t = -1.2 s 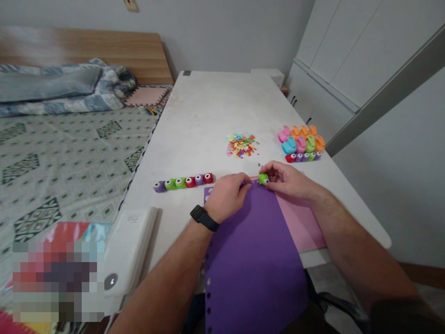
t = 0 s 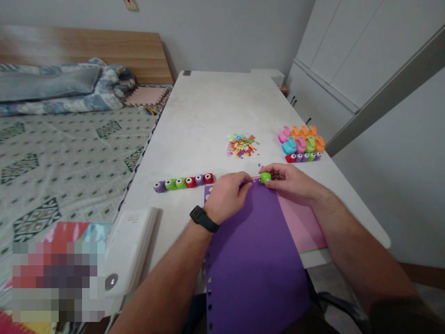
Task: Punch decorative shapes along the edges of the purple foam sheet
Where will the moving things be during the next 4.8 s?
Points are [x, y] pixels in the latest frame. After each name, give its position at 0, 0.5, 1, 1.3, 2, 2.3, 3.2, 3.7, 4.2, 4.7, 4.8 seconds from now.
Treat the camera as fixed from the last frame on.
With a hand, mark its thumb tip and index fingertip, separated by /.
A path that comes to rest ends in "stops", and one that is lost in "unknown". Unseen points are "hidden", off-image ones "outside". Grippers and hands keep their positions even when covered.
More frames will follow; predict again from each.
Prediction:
green craft punch: [266, 177] [266, 177] [266, 178] [266, 178] [264, 179] [265, 180] [265, 177] [264, 179] [266, 177] [269, 164] [270, 163]
left hand: [250, 184]/[253, 183] [250, 184]/[253, 183] [251, 185]/[253, 184] [251, 185]/[253, 184] [269, 191]/[258, 173] [272, 191]/[264, 180] [273, 188]/[268, 178] [272, 189]/[266, 180] [268, 190]/[260, 176] [254, 182]/[255, 181] [255, 183]/[255, 182]
right hand: [265, 186]/[260, 174] [266, 186]/[260, 174] [265, 187]/[261, 177] [265, 187]/[261, 179] [265, 187]/[259, 180] [266, 188]/[259, 181] [267, 186]/[260, 179] [266, 187]/[259, 180] [265, 185]/[259, 176] [269, 164]/[266, 162] [271, 161]/[267, 161]

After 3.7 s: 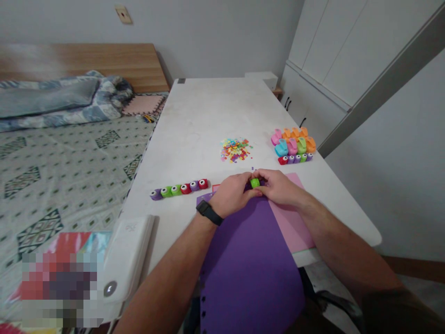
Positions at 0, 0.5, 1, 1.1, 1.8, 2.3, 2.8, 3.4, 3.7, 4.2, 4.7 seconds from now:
purple foam sheet: [249, 256] [251, 253] [251, 252] [251, 251] [250, 261] stops
green craft punch: [255, 183] [257, 181] [259, 168] [260, 167] [261, 166] [260, 166] [260, 167] [260, 166] [260, 165] [264, 163] [265, 162]
left hand: [262, 193]/[257, 184] [258, 193]/[251, 180] [246, 187]/[247, 185] [247, 187]/[247, 186] [247, 196]/[248, 198] [248, 201]/[248, 203] stops
right hand: [258, 191]/[251, 185] [256, 189]/[251, 180] [258, 169]/[256, 167] [260, 166]/[258, 166] [264, 159]/[259, 168] [263, 161]/[259, 167] [259, 164]/[260, 164] [261, 161]/[262, 163] [260, 160]/[262, 163] [265, 154]/[268, 165] [264, 155]/[269, 165]

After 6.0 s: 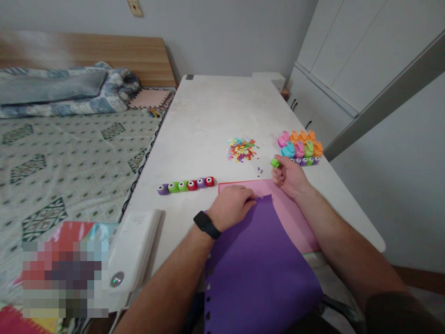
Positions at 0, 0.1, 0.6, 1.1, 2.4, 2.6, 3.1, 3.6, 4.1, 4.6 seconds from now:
green craft punch: [275, 163] [275, 162] [266, 164] [265, 161] [262, 159] [263, 157] [260, 156] [259, 155] [272, 159] [273, 161]
tiny purple foam cutouts: [260, 171] [260, 171] [259, 171] [256, 168] [253, 164] [253, 163] hidden hidden hidden hidden
right hand: [275, 156]/[279, 165] [275, 155]/[278, 165] [267, 158]/[267, 161] [267, 156]/[267, 160] [263, 153]/[264, 158] [263, 151]/[264, 156] [258, 149]/[260, 155] [258, 149]/[259, 156] [275, 152]/[275, 161] [275, 156]/[278, 164]

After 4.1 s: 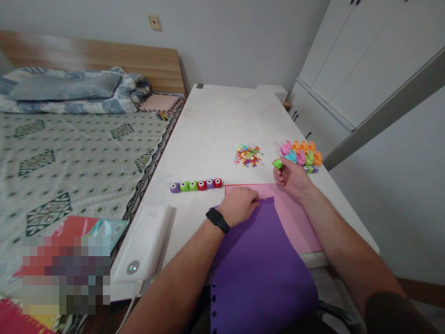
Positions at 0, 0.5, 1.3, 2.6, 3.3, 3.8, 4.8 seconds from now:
green craft punch: [277, 164] [278, 167] [284, 165] hidden [321, 168] stops

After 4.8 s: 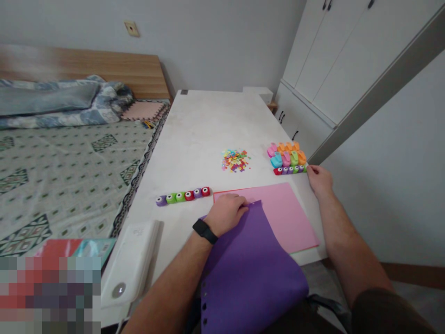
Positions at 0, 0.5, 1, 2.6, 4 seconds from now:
purple foam sheet: [250, 268] [250, 266] [250, 265] [250, 265] [253, 254]
left hand: [247, 208]/[247, 209] [248, 208]/[247, 210] [247, 208]/[247, 209] [246, 204]/[246, 206] [248, 202]/[239, 187]
right hand: [309, 168]/[308, 167] [309, 167]/[308, 167] [313, 170]/[312, 166] [318, 168]/[325, 161] [268, 193]/[272, 196]

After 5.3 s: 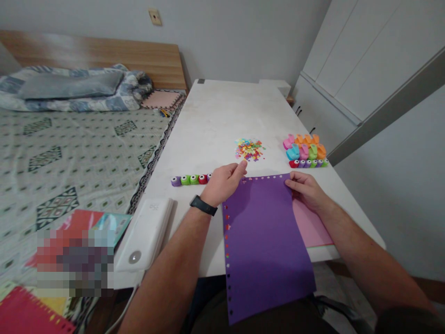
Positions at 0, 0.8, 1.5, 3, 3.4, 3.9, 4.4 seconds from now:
purple craft punch: [176, 182] [176, 182] [176, 182] [184, 151] [272, 160] [279, 172] [278, 173]
left hand: [248, 163]/[247, 176] [251, 179]/[248, 183] [258, 185]/[255, 188] unknown
right hand: [286, 183]/[290, 186] [284, 183]/[288, 186] [285, 178]/[283, 174] [183, 153]/[189, 151] [271, 165]/[272, 154] [279, 180]/[275, 167] [279, 181]/[275, 167]

